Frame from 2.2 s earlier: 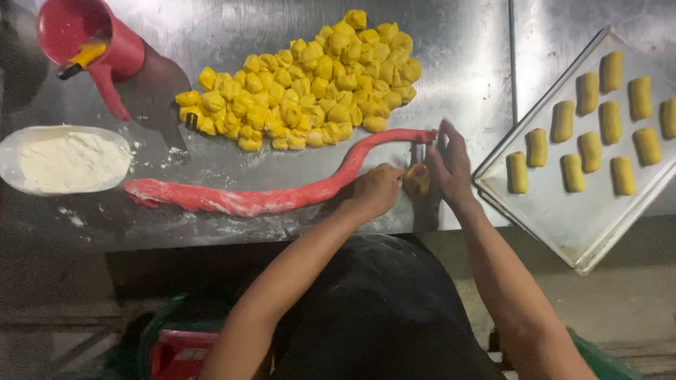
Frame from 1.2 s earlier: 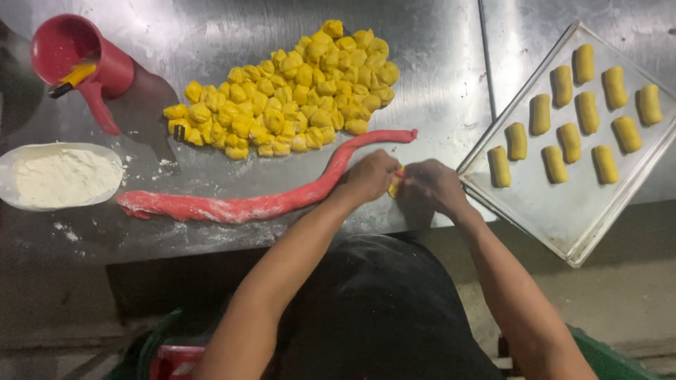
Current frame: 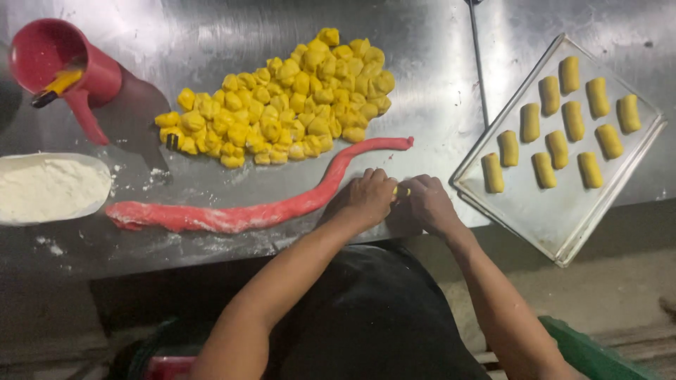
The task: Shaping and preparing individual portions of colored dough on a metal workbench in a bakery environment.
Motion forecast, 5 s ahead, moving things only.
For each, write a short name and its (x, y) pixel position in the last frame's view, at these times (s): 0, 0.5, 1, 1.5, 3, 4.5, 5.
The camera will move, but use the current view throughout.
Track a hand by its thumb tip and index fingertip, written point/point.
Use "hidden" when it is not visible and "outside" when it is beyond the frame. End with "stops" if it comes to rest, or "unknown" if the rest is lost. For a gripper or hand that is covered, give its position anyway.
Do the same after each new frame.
yellow filled dough piece: (400, 192) (394, 212) (399, 192) (455, 194) (574, 186) stops
long red dough rope: (266, 214) (266, 214) (266, 214) (266, 214) (290, 223) (174, 265) (174, 265)
left hand: (391, 200)/(393, 187) (317, 218)/(305, 207) (244, 241)/(236, 238) (313, 205)/(308, 201) (418, 198)/(414, 194) (309, 193)/(320, 165) (307, 196)/(306, 191)
right hand: (412, 195)/(403, 186) (363, 242)/(388, 208) (363, 210)/(399, 181) (464, 193)/(458, 182) (406, 163)/(412, 151) (308, 159)/(314, 150) (301, 164)/(301, 145)

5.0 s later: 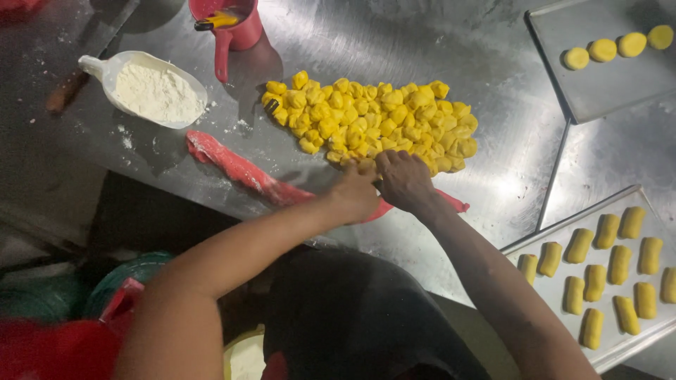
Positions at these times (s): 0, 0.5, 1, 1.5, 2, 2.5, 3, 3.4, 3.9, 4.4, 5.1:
long red dough rope: (296, 196) (296, 196) (296, 196) (296, 196) (296, 196) (296, 196) (296, 196) (296, 196) (296, 196) (296, 196) (328, 202)
left hand: (363, 209)/(361, 205) (387, 165)/(385, 165) (409, 162)/(388, 163) (389, 172)/(392, 163) (396, 177)/(383, 175) (395, 182)/(384, 176) (375, 177)/(390, 162) (383, 170)/(382, 173) (386, 169)/(393, 131) (389, 164)/(382, 150) (369, 227)/(377, 192)
right hand: (375, 180)/(383, 165) (377, 206)/(384, 204) (379, 225)/(379, 208) (390, 221)/(393, 207) (384, 233)/(386, 206) (394, 226)/(389, 199) (395, 215)/(390, 174) (402, 194)/(405, 171) (384, 181)/(388, 172) (388, 184)/(396, 169) (437, 215)/(456, 192)

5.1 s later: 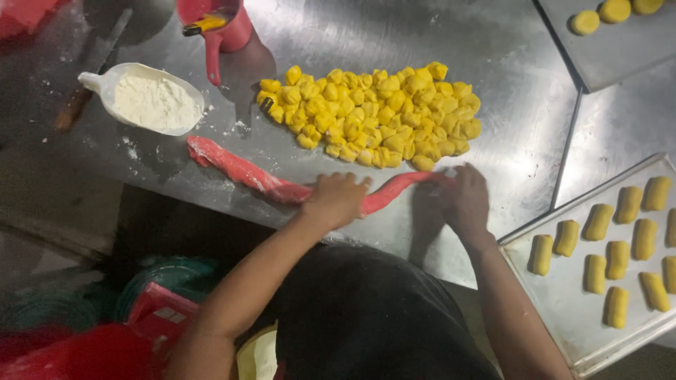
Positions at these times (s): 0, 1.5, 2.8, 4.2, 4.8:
long red dough rope: (306, 195) (309, 202) (309, 202) (309, 202) (323, 215)
left hand: (362, 217)/(368, 181) (316, 171)/(312, 159) (395, 159)/(411, 157) (413, 199)/(419, 189) (414, 215)/(408, 184)
right hand: (431, 199)/(448, 173) (478, 239)/(482, 254) (418, 232)/(420, 215) (482, 260)/(486, 250) (416, 205)/(438, 179)

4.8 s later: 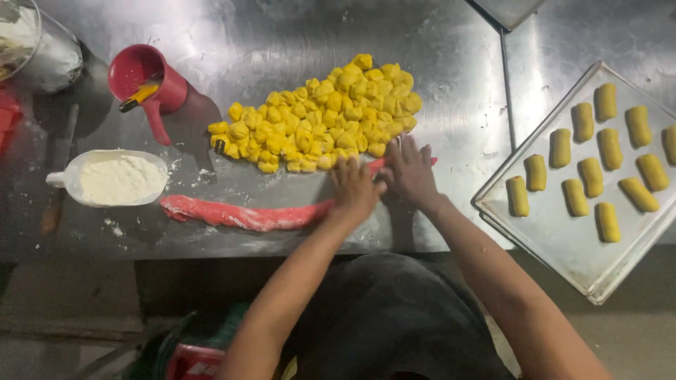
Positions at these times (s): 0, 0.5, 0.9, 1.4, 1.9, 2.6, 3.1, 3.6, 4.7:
long red dough rope: (299, 216) (297, 209) (299, 214) (319, 210) (311, 209) (302, 208) (315, 208) (288, 213) (288, 213)
yellow filled dough piece: hidden hidden hidden hidden hidden hidden (299, 195) (332, 191) (433, 197)
small red dough piece: hidden hidden hidden hidden hidden hidden hidden (455, 140) (435, 199)
left hand: (382, 186)/(366, 159) (374, 145)/(374, 122) (389, 194)/(381, 168) (349, 119)/(342, 108) (316, 64)/(319, 63) outside (296, 197)/(296, 188) (332, 187)/(332, 185) (436, 204)/(434, 194)
right hand: (383, 175)/(394, 143) (369, 166)/(372, 132) (433, 192)/(429, 168) (436, 170)/(431, 151) (436, 163)/(434, 146) (430, 153)/(428, 142) (419, 160)/(417, 153) (461, 149)/(457, 136) (443, 202)/(447, 196)

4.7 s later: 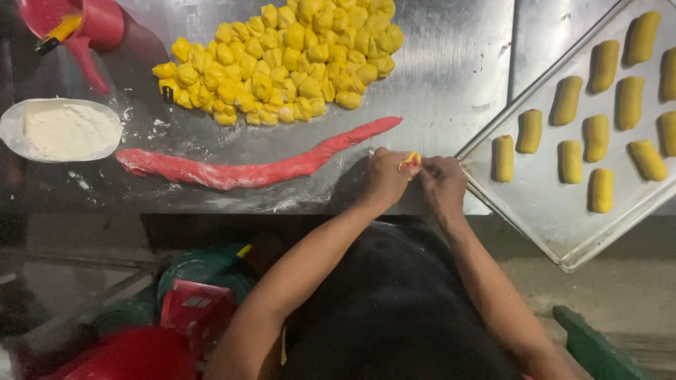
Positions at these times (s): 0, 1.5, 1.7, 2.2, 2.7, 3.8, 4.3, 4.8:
yellow filled dough piece: (410, 163) (390, 155) (397, 158) (396, 154) (405, 159) (395, 158) (396, 166) (389, 176)
small red dough piece: (412, 165) (387, 160) (398, 154) (400, 150) (403, 149) (390, 170) (389, 179) hidden
left hand: (413, 170)/(412, 159) (376, 164)/(385, 158) (387, 166)/(392, 162) (384, 179)/(393, 159) (394, 187)/(398, 157) (394, 158)/(397, 147) (391, 171)/(397, 154) (382, 182)/(391, 170)
right hand: (419, 169)/(425, 162) (405, 178)/(411, 162) (401, 170)/(404, 160) (404, 190)/(395, 160) (410, 173)/(413, 147) (412, 162)/(409, 151) (411, 170)/(407, 157) (405, 182)/(396, 166)

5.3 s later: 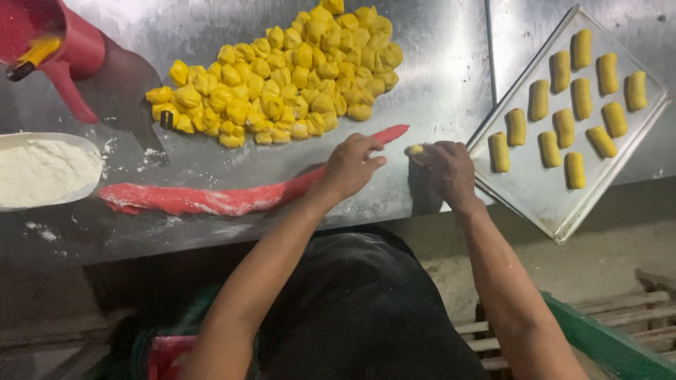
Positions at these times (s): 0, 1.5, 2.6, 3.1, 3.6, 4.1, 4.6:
yellow filled dough piece: (416, 151) (420, 162) (542, 171) (531, 167) (548, 164) (531, 169) (531, 169)
left hand: (385, 162)/(381, 150) (273, 221)/(272, 218) (357, 196)/(355, 192) (366, 196)/(360, 193) (316, 64)/(307, 59) outside (268, 111)/(252, 90)
right hand: (432, 159)/(428, 150) (405, 172)/(437, 145) (529, 182)/(548, 171) (522, 173)/(538, 169) (526, 175)/(535, 168) (478, 191)/(484, 182) (394, 141)/(386, 121)

